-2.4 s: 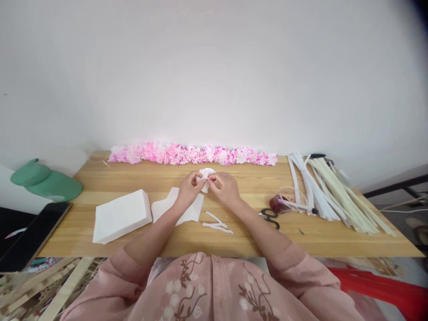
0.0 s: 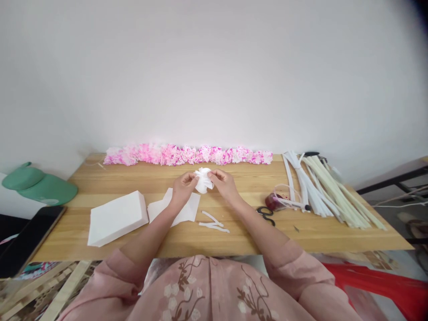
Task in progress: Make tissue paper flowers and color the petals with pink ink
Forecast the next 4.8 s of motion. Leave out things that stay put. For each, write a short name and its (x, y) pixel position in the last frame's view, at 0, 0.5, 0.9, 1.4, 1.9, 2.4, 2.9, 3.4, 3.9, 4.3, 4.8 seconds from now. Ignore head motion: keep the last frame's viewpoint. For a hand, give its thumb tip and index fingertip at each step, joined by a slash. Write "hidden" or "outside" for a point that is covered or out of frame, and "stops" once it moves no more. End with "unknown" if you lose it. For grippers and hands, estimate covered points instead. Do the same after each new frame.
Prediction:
white tissue paper flower: (203, 179) (203, 178) (200, 177) (202, 179) (198, 173) (198, 173) (199, 174) (195, 169) (190, 166) (191, 168) (196, 170)
left hand: (198, 177)/(197, 181) (195, 174)/(196, 180) (192, 173)/(195, 178) (195, 173)/(197, 175) (193, 177)/(190, 165) (191, 179)/(190, 162) (193, 176)/(192, 163) (188, 168)/(188, 160) (183, 166)/(184, 161) (186, 168)/(184, 162) (190, 171)/(188, 162)
right hand: (209, 173)/(208, 179) (214, 168)/(211, 176) (203, 179)/(205, 181) (207, 176)/(208, 184) (220, 166)/(213, 165) (216, 168)/(209, 162) (211, 175)/(206, 165) (212, 172)/(208, 172) (209, 191)/(200, 189) (232, 223)/(215, 216) (303, 282)/(284, 270)

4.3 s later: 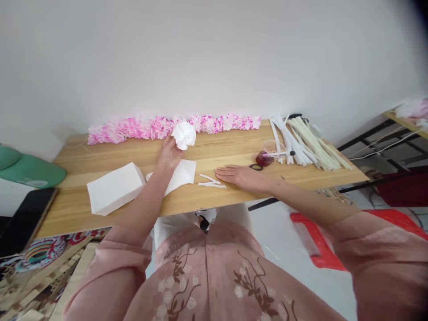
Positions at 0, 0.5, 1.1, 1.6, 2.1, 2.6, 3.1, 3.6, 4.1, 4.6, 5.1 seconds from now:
white tissue paper flower: (184, 135) (189, 136) (193, 138) (199, 144) (195, 140) (195, 141) (204, 138) (198, 145) (193, 140) (197, 142) (198, 144)
left hand: (179, 135)/(176, 130) (184, 137)/(180, 130) (186, 138)/(183, 131) (194, 143)/(190, 135) (192, 143)/(187, 131) (193, 142)/(187, 133) (191, 139)/(191, 138) (197, 153)/(198, 155) (195, 147)/(193, 151) (198, 150)/(198, 152) (200, 149)/(201, 151)
right hand: (228, 180)/(213, 176) (289, 213)/(275, 208) (236, 184)/(223, 181) (261, 196)/(261, 199) (199, 146)/(202, 149) (202, 139)/(202, 148) (208, 136)/(208, 144) (203, 144)/(208, 151) (209, 138)/(205, 137) (207, 138)/(208, 144) (204, 142)/(205, 146)

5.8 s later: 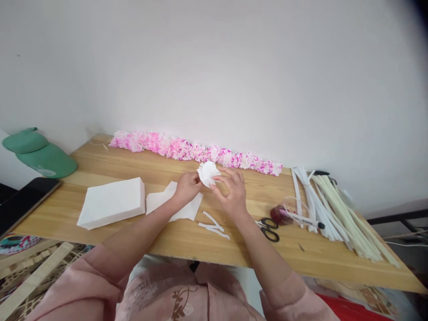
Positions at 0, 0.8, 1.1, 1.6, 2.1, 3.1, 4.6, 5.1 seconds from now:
white tissue paper flower: (208, 174) (206, 171) (206, 172) (207, 174) (208, 177) (210, 179) (209, 183) (208, 178)
left hand: (205, 181)/(202, 185) (204, 181)/(203, 182) (206, 182)/(207, 182) (211, 181)/(210, 178) (211, 182)/(210, 183) unknown
right hand: (213, 183)/(213, 180) (229, 178)/(224, 173) (216, 182)/(214, 174) (228, 176)/(225, 177) (222, 178)/(222, 178) (221, 180)/(219, 179) (216, 184)/(213, 185) (231, 177)/(226, 173)

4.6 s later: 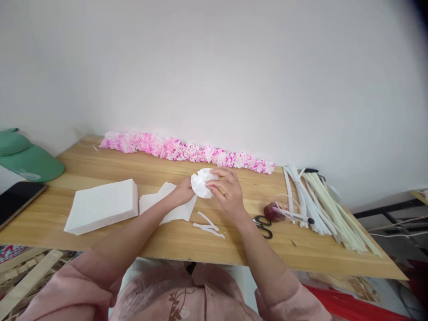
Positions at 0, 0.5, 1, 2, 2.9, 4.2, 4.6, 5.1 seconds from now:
white tissue paper flower: (203, 183) (202, 178) (201, 177) (200, 175) (181, 158) (197, 170) (203, 175) (198, 168)
right hand: (210, 184)/(207, 185) (225, 176)/(220, 172) (210, 182)/(208, 183) (209, 184)/(206, 183) (212, 180)/(208, 174) (211, 167)/(210, 157) (211, 172)/(210, 167) (211, 177)/(208, 170)

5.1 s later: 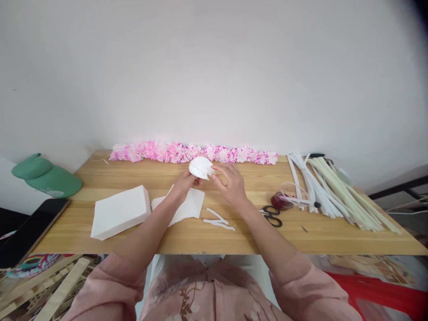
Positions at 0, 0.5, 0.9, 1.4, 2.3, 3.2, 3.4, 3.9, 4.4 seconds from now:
white tissue paper flower: (201, 168) (203, 169) (199, 166) (200, 167) (202, 168) (210, 173) (207, 171) (208, 172) (204, 169)
right hand: (214, 175)/(210, 169) (213, 175)/(212, 177) (220, 170)/(218, 170) (209, 177)/(208, 177) (218, 172)/(216, 169) (216, 172)/(215, 178) (217, 173)/(215, 173) (212, 176)/(212, 180) (217, 173)/(216, 176)

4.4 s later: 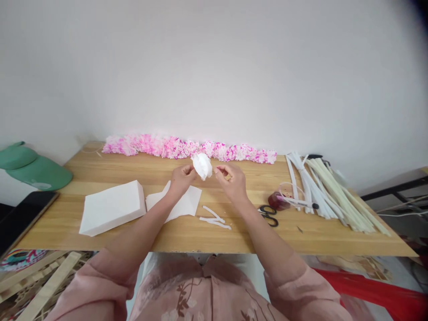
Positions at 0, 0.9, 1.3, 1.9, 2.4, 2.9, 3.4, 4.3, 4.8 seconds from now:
white tissue paper flower: (202, 166) (201, 163) (198, 162) (198, 164) (191, 155) (192, 157) (189, 160) (197, 160) (202, 165)
left hand: (197, 170)/(197, 176) (194, 170)/(193, 176) (194, 167)/(192, 175) (202, 172)/(201, 165) (193, 163)/(189, 166) (198, 167)/(192, 167) (197, 170)/(194, 164) (196, 167)/(194, 172) (199, 169)/(197, 176)
right hand: (215, 170)/(214, 173) (210, 173)/(210, 177) (214, 171)/(213, 174) (217, 168)/(215, 172) (211, 173)/(209, 175) (210, 174)/(205, 176) (208, 175)/(205, 178) (212, 172)/(208, 173) (212, 172)/(212, 177)

